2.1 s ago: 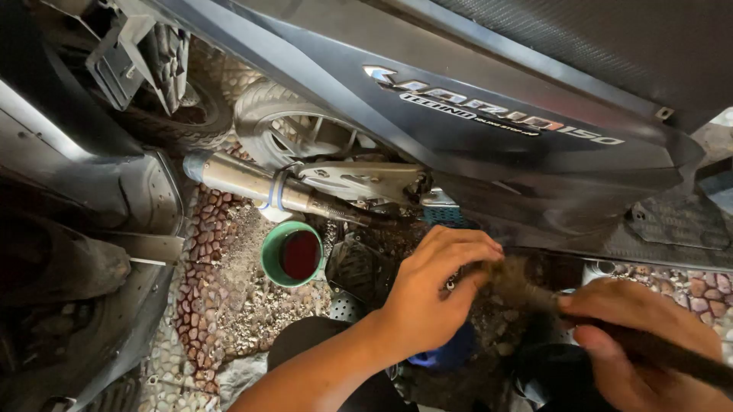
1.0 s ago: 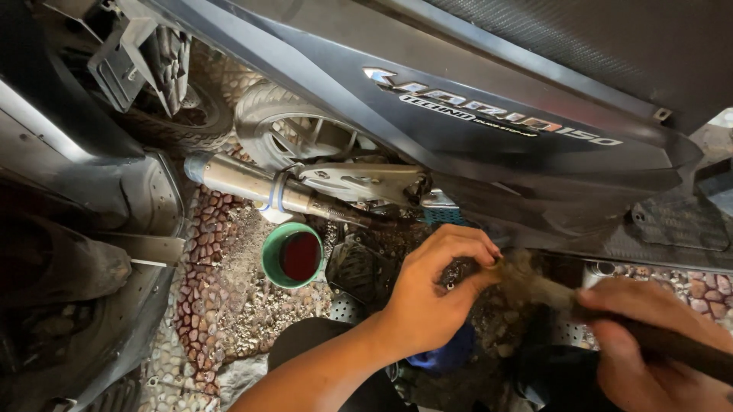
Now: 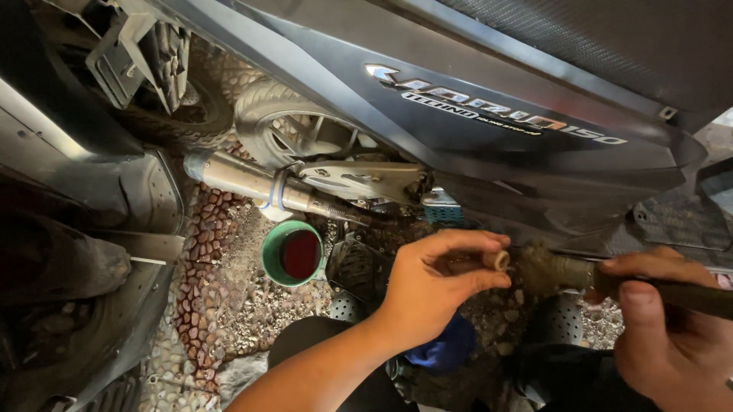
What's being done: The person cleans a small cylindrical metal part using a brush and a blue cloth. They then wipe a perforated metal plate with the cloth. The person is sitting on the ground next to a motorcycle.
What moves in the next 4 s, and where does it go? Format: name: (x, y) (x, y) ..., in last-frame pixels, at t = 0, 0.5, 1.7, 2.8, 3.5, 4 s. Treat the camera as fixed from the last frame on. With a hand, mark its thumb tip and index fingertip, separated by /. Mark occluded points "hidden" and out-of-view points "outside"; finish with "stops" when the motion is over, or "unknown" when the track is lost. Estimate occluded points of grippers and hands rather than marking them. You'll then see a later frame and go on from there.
small brass cylindrical part: (498, 261) (495, 266) (506, 287) (504, 265) (467, 237) (454, 244)
dark-handled paintbrush: (630, 286) (614, 328) (615, 269) (637, 286) (501, 269) hidden
left hand: (501, 279)/(502, 242) (497, 285)/(500, 257) (499, 303)/(511, 275) (496, 283)/(498, 243) (467, 245)/(474, 227) (454, 251)/(463, 234)
right hand: (626, 278)/(620, 265) (562, 316)/(578, 297) (606, 271)/(588, 277) (655, 269)/(638, 265) (484, 287)/(483, 277) (447, 268)/(444, 271)

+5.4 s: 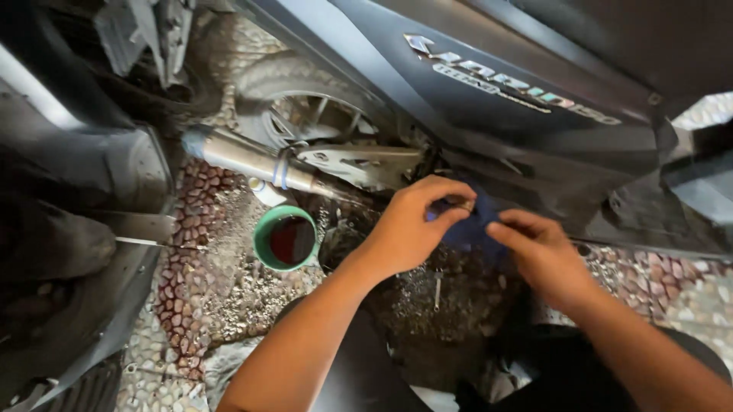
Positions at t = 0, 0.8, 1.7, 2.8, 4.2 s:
small brass cylindrical part: (468, 205) (524, 233) hidden hidden hidden
blue cloth: (472, 227) (519, 243) (485, 256) (471, 242) (477, 241)
left hand: (464, 214)/(470, 196) (513, 248)/(523, 216) (466, 231)/(489, 221) (485, 231)/(498, 210) (482, 208)/(481, 181)
right hand: (497, 228)/(492, 224) (525, 253)/(510, 232) (530, 239)/(508, 228) (510, 224)/(502, 213) (519, 212)/(502, 205)

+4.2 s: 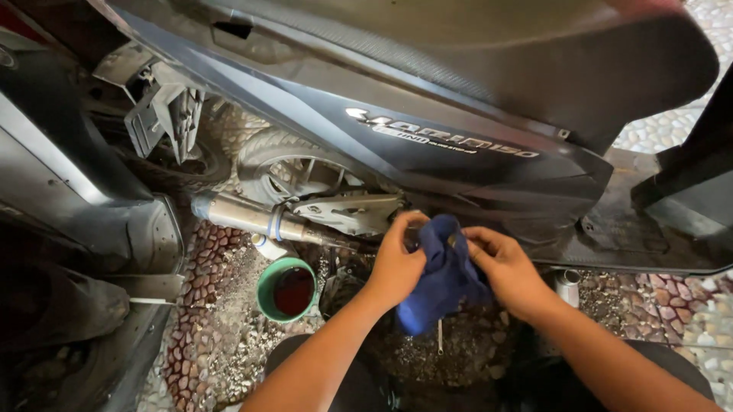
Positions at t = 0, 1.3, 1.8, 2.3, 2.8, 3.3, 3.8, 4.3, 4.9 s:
blue cloth: (441, 275) (448, 281) (451, 282) (454, 292) (447, 288) (457, 270) (458, 282) (455, 249) (444, 275)
left hand: (430, 244)/(428, 221) (439, 251)/(441, 244) (438, 246)/(440, 235) (448, 263)/(448, 255) (432, 243)/(432, 226) (446, 262)/(453, 247) (446, 263)/(449, 242) (445, 251)/(453, 241) (448, 258)/(454, 254)
right hand: (464, 245)/(453, 240) (456, 257)/(452, 245) (468, 245)/(453, 244) (463, 264)/(447, 262) (469, 254)/(452, 250) (474, 243)/(461, 244) (471, 254)/(459, 249) (467, 251)/(467, 231) (461, 260)/(463, 243)

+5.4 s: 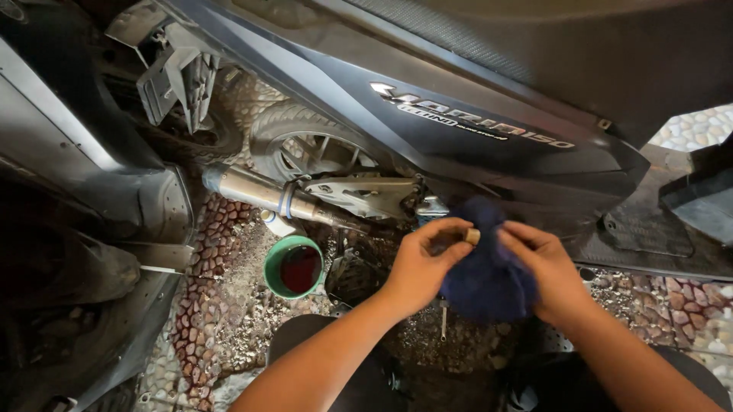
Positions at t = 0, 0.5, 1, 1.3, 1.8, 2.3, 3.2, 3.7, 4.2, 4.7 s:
small brass cylindrical part: (472, 236) (475, 247) (474, 246) (474, 246) (475, 246) (485, 253) hidden hidden hidden (464, 254)
blue cloth: (487, 269) (487, 265) (482, 277) (485, 271) (484, 278) (479, 280) (474, 283) (460, 293) (484, 274) (474, 281)
left hand: (468, 249)/(471, 228) (470, 255)/(473, 235) (467, 257)/(469, 234) (475, 258)/(472, 237) (473, 259)/(474, 242) (443, 221)/(452, 202) (466, 252)/(466, 239) (459, 242)/(470, 234) (472, 271)/(483, 256) (460, 266)/(464, 243)
right hand: (505, 237)/(496, 226) (496, 243)/(485, 243) (482, 250)/(473, 236) (490, 244)/(479, 243) (491, 247)/(480, 246) (503, 247)/(482, 239) (482, 242)/(475, 236) (481, 251)/(477, 238) (501, 236)/(496, 230) (485, 243)/(480, 240)

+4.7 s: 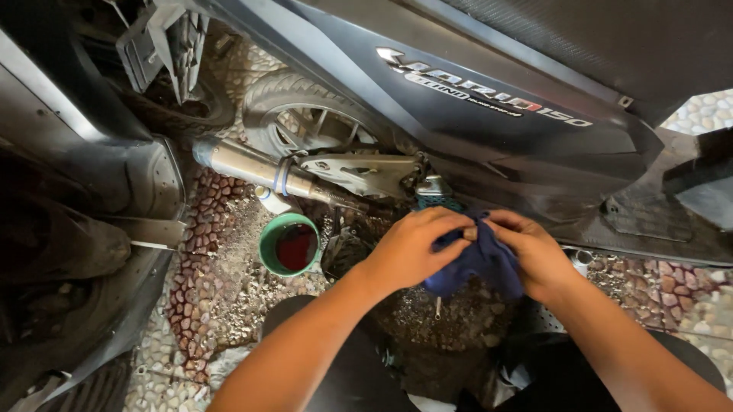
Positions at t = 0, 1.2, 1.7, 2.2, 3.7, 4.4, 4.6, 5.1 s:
small brass cylindrical part: (470, 232) (417, 227) (418, 228) (417, 228) hidden hidden hidden hidden
blue cloth: (479, 261) (485, 297) stops
small silver wrench: (438, 306) (438, 306) (438, 306) hidden (428, 270) (431, 278) (433, 281) (438, 293)
left hand: (465, 245)/(470, 221) (415, 237)/(419, 217) (416, 237)/(420, 219) (416, 237)/(420, 221) (414, 275)/(414, 274) (403, 268)/(403, 262) (395, 244)/(396, 248) (410, 225)/(412, 222)
right hand: (490, 222)/(484, 219) (437, 288)/(445, 269) (444, 285)/(445, 273) (445, 280)/(452, 267) (430, 286)/(437, 289) (427, 276)/(429, 266) (433, 276)/(435, 271) (467, 251)/(460, 254)

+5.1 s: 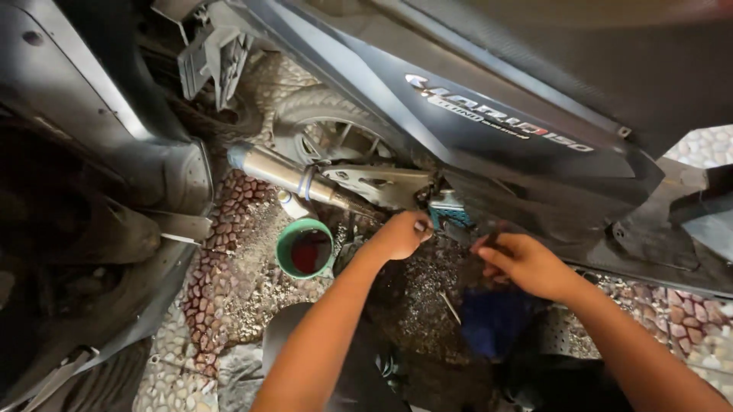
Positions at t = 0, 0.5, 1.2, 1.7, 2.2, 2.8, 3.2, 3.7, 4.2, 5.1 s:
small brass cylindrical part: hidden (463, 212) (474, 226) (477, 228) (476, 231) (474, 226) (474, 227) (472, 221) (474, 230) (469, 222)
dark-handled paintbrush: (495, 244) (564, 225) (582, 237) (561, 267) (568, 262) (560, 257) (564, 246) (577, 254) (554, 264) (554, 260)
left hand: (428, 235)/(430, 232) (462, 224)/(465, 205) (469, 238)/(477, 216) (471, 235)/(481, 222) (473, 240)/(482, 225) (470, 235)/(477, 219) (468, 231)/(477, 217) (467, 232)/(475, 212) (471, 241)/(480, 220) (468, 237)/(472, 208)
right hand: (482, 259)/(475, 262) (565, 229)/(544, 219) (558, 240)/(565, 219) (529, 263)/(538, 247) (538, 256)/(546, 242) (528, 258)/(534, 243) (533, 244)/(533, 231) (544, 253)/(565, 232) (526, 255)/(535, 242) (518, 258)/(521, 246)

